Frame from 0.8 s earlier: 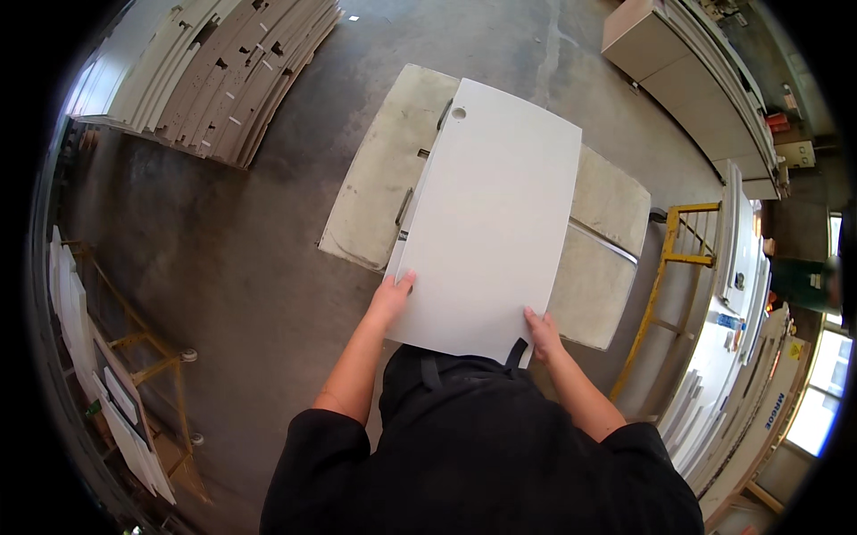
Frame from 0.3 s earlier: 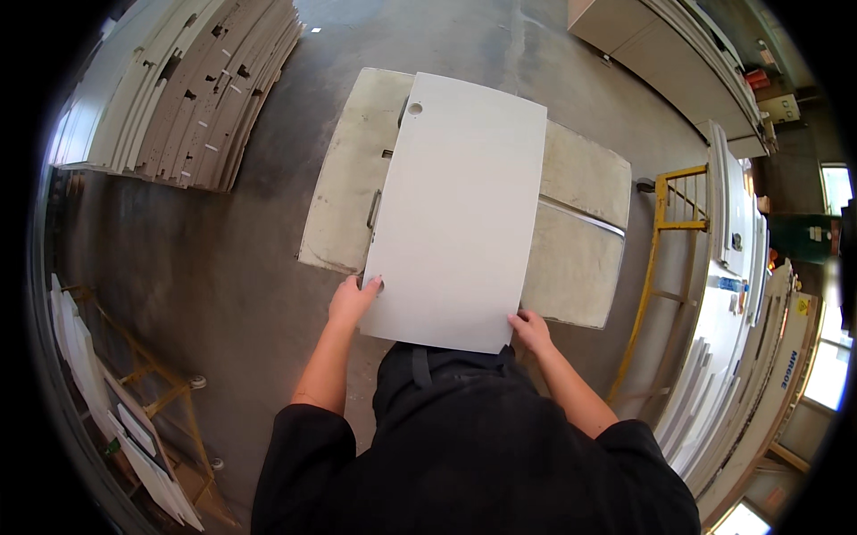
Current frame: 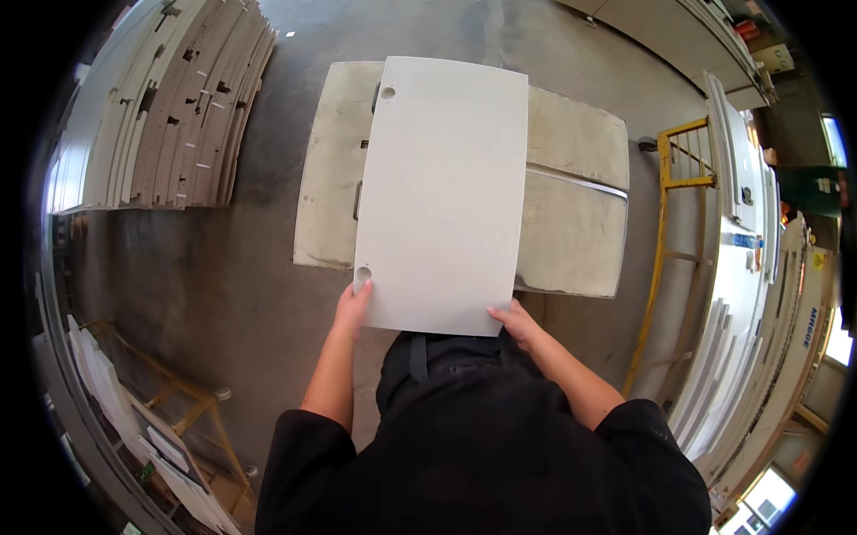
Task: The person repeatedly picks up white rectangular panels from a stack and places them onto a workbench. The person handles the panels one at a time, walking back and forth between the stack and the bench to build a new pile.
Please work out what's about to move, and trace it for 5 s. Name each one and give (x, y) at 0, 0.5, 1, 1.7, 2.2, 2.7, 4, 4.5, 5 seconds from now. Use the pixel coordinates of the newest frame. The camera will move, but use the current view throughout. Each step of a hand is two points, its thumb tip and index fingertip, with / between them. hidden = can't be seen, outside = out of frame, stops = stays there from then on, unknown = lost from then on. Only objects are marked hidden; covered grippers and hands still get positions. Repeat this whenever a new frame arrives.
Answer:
white cabinet door panel with hinge holes: (441, 191) (444, 195) (444, 195) (429, 198) (508, 202) (481, 181) (465, 179) stops
left hand: (369, 281)/(369, 282) (360, 282)/(366, 284) (355, 290)/(357, 288) (389, 303)/(377, 292) (530, 300)/(512, 293) (500, 277)/(495, 286) (697, 346)/(694, 339) (702, 330)/(694, 330) (698, 309)/(692, 310)
right hand: (489, 308)/(491, 298) (488, 311)/(494, 298) (485, 318)/(500, 295) (485, 329)/(496, 312) (574, 366)/(576, 365) (563, 404)/(557, 406) (695, 353)/(691, 347) (704, 331)/(695, 332) (736, 277)/(733, 278)

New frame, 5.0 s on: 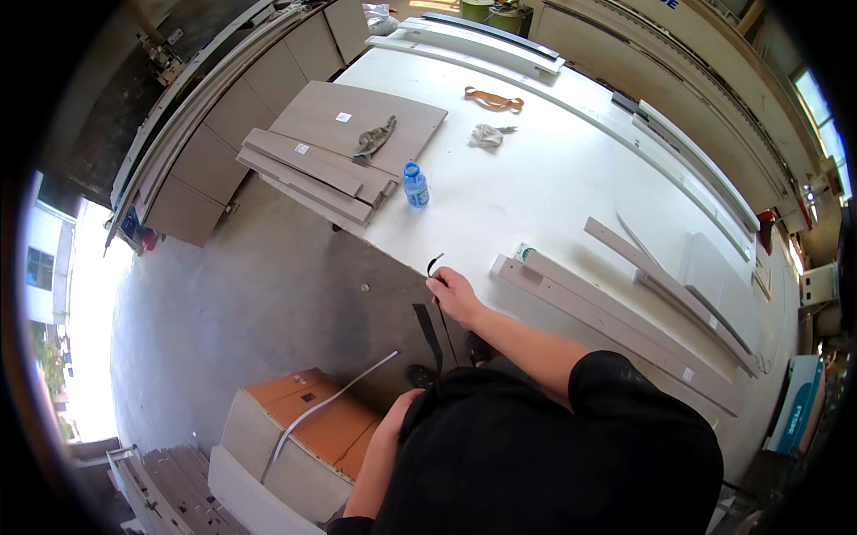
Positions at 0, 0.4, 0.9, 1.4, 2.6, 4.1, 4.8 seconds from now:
left hand: (429, 397)/(434, 395) (431, 378)/(437, 382) (443, 366)/(446, 366) (393, 373)/(391, 374) (386, 438)/(385, 437) (323, 242)/(325, 250) (340, 217)/(341, 227)
right hand: (428, 284)/(431, 289) (454, 366)/(467, 365) (450, 363)/(446, 367) (400, 365)/(410, 366) (392, 297)/(393, 292) (348, 198)/(355, 174) (359, 216)/(365, 189)

